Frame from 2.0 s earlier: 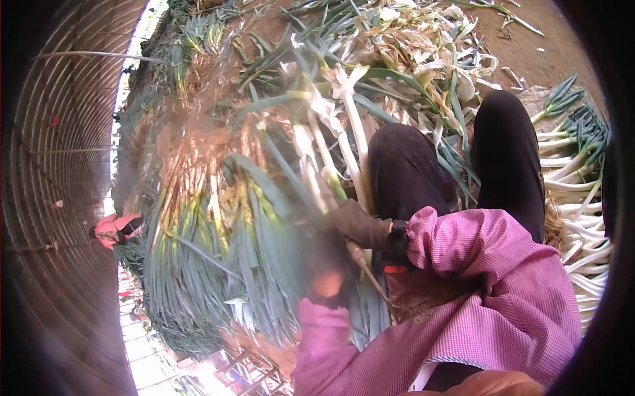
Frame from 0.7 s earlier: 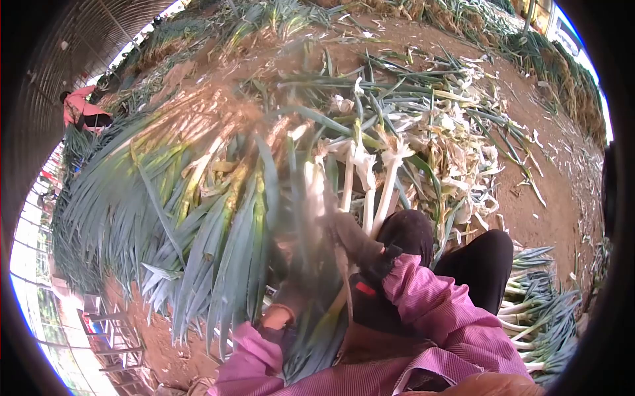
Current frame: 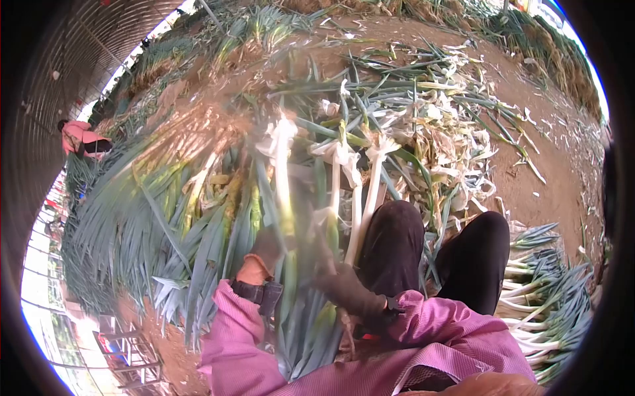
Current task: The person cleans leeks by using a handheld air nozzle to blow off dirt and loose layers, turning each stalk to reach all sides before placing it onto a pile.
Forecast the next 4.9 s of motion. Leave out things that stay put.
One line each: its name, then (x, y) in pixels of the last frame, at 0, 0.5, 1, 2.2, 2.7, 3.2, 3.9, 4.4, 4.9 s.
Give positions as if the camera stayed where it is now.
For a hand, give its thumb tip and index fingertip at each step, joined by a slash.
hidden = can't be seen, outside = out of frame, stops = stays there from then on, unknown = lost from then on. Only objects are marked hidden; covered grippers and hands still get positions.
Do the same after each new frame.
air nozzle with hose: (332, 277) (337, 274) (335, 256) (361, 274) (314, 282) (302, 265) (314, 282) (313, 270) (308, 244)
leek with curved white stalk: (288, 238) (311, 253) (311, 283) (344, 258) (325, 249) stops
leek with long green leaves: hidden hidden (259, 198) (259, 198) (259, 198) (256, 193) (275, 213) (289, 217) (286, 211)
left hand: (300, 239)/(297, 227) (323, 287)/(319, 274) (320, 306)/(316, 291) (345, 287)/(340, 279) (259, 218)/(249, 213) (260, 211)/(247, 203) (282, 241)/(272, 231) (292, 248)/(285, 240) (296, 263)/(288, 250)
right hand: (313, 281)/(315, 281) (317, 281)/(313, 273) (324, 255)/(320, 252) (341, 277)/(343, 285) (305, 298)/(300, 297) (297, 275)/(291, 272) (301, 291)/(298, 271) (297, 275)/(293, 256) (296, 254)/(291, 248)

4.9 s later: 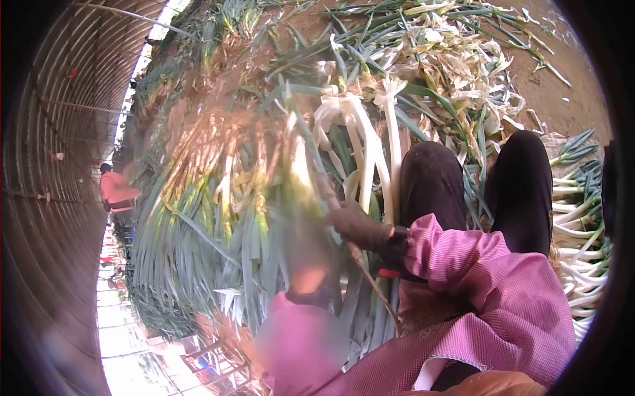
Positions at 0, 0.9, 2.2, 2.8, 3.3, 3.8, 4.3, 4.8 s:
air nozzle with hose: (339, 218) (368, 266) (373, 214) (372, 194) (372, 194) (374, 194) (378, 220) (362, 211)
leek with long green leaves: (304, 193) (328, 215) (355, 248) (354, 250) (354, 248) (352, 249) (340, 242) (347, 260)
left hand: (334, 240)/(323, 229) (334, 230)/(324, 225) (371, 267)/(354, 249) (370, 274)/(344, 246) (369, 270)/(350, 246) (365, 269)/(347, 248) (349, 265)/(349, 241) (360, 295)/(360, 272)
right hand: (330, 232)/(323, 227) (358, 283)/(362, 278) (362, 227)/(352, 225) (359, 200)/(356, 201) (358, 196)/(355, 197) (361, 201)/(357, 205) (369, 244)/(364, 236) (351, 214)/(340, 207)

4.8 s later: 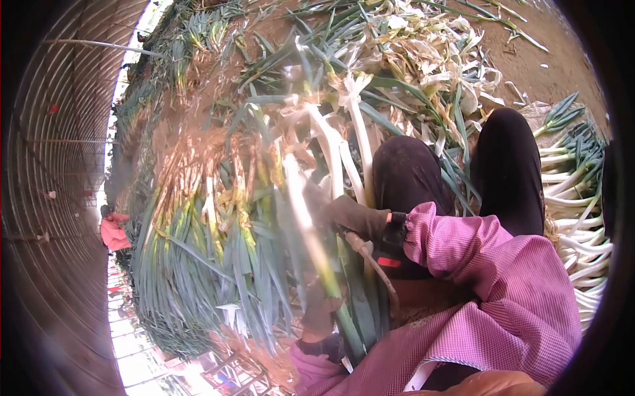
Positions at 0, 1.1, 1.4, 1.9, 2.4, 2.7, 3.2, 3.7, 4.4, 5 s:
air nozzle with hose: (335, 218) (392, 247) (363, 224) (320, 246) (314, 251) (319, 258) (330, 252) (331, 255) (330, 271) (323, 272)
leek with long green leaves: (324, 269) (345, 245) (340, 246) (328, 229) stops
thick leek with broad leaves: hidden hidden hidden (221, 228) (233, 224) (255, 236) (258, 250) (265, 238) (259, 235) (255, 227)
left hand: (342, 302)/(341, 279) (375, 262)/(367, 243) (384, 270)/(375, 248) (313, 272)/(297, 259) (275, 223)/(261, 230) (305, 244)/(291, 242) (252, 254)/(248, 247) (270, 251)/(269, 244) (255, 248)/(254, 244) (267, 236)/(266, 237)
right hand: (325, 223)/(313, 217) (381, 276)/(366, 250) (348, 217)/(351, 218) (306, 251)/(316, 252) (303, 262)/(306, 264) (309, 267)/(313, 270) (328, 266)/(320, 264) (320, 266)/(307, 259) (318, 283)/(293, 248) (309, 283)/(309, 281)

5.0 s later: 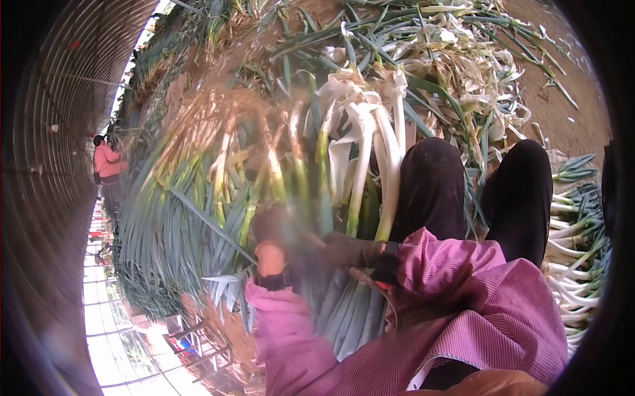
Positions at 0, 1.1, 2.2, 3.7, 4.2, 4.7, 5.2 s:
air nozzle with hose: (335, 255) (349, 248) (341, 247) (337, 259) (332, 249) (339, 214) (388, 273)
thick leek with broad leaves: (279, 193) (291, 198) (300, 185) (291, 194) (289, 193) (303, 211) (318, 217)
left hand: (285, 206)/(282, 207) (291, 218)/(285, 218) (304, 203)/(294, 204) (294, 207)/(287, 203) (297, 217)/(287, 218) (306, 219)/(290, 214) (351, 243)/(327, 230)
right hand: (320, 264)/(317, 263) (335, 255)/(330, 257) (328, 253)/(328, 253) (327, 269)/(320, 264) (325, 260)/(320, 254) (329, 221)/(321, 217) (369, 283)/(360, 270)

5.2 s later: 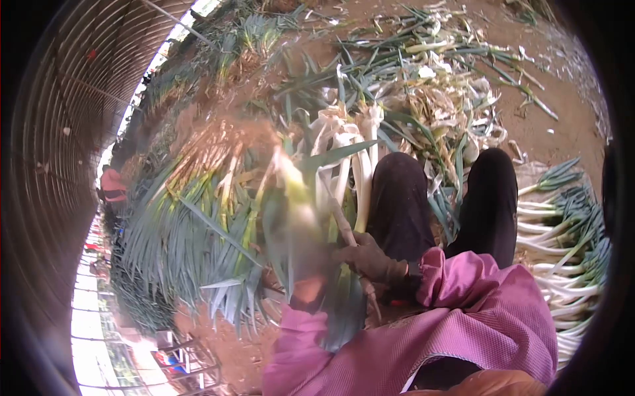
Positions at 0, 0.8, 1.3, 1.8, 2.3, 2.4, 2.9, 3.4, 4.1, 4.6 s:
air nozzle with hose: (354, 249) (364, 220) (348, 187) (353, 245) (356, 236) (352, 223) (343, 213) (335, 195) (337, 199) (336, 206)
thick leek with broad leaves: (301, 206) (333, 223) (319, 226) (300, 203) (307, 213) (315, 220) (322, 225) (316, 223) (313, 237) (298, 198)
left hand: (329, 237)/(310, 227) (340, 250)/(316, 233) (339, 255)/(315, 232) (312, 219)/(310, 211) (310, 224)/(311, 216) (313, 224)/(314, 216) (323, 230)/(324, 221) (331, 242)/(325, 231) (322, 243)/(323, 240) (287, 198)/(300, 194)
right hand: (338, 254)/(332, 249) (342, 216)/(342, 218) (332, 184)/(330, 190) (336, 251)/(337, 247) (345, 247)/(342, 247) (340, 236)/(337, 236) (332, 214)/(321, 206) (327, 192)/(318, 187) (327, 197)/(318, 191) (331, 213)/(322, 211)

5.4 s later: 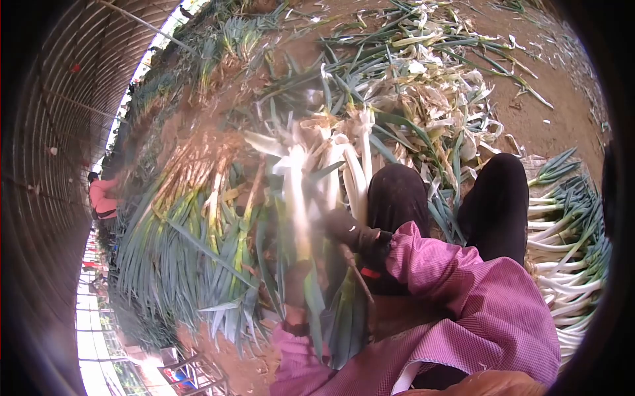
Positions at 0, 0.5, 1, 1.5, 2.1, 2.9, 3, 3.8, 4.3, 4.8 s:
air nozzle with hose: (330, 223) (330, 224) (327, 222) (329, 210) (372, 228) (340, 246) (319, 250) (315, 266) stops
thick leek with broad leaves: (303, 249) (305, 255) (307, 276) (292, 292) (295, 188) (319, 245) (311, 233) stops
slender leek: hidden hidden hidden hidden hidden (273, 223) (273, 223) (279, 222) (283, 237) (291, 239)
left hand: (306, 260)/(317, 264) (314, 261)/(319, 262) (317, 283)/(318, 273) (291, 311)/(306, 288) (311, 205)/(307, 197) (357, 318)/(344, 297) (350, 315)/(339, 292) (292, 241)/(282, 237) (309, 280)/(298, 278) (305, 258)/(298, 257)
right hand: (323, 229)/(314, 228) (326, 228)/(314, 226) (317, 225)/(308, 224) (320, 206)/(311, 206) (352, 231)/(359, 241) (324, 233)/(324, 241) (305, 253)/(303, 248) (299, 269)/(301, 262) (306, 272)/(300, 270) (304, 269)/(304, 265)

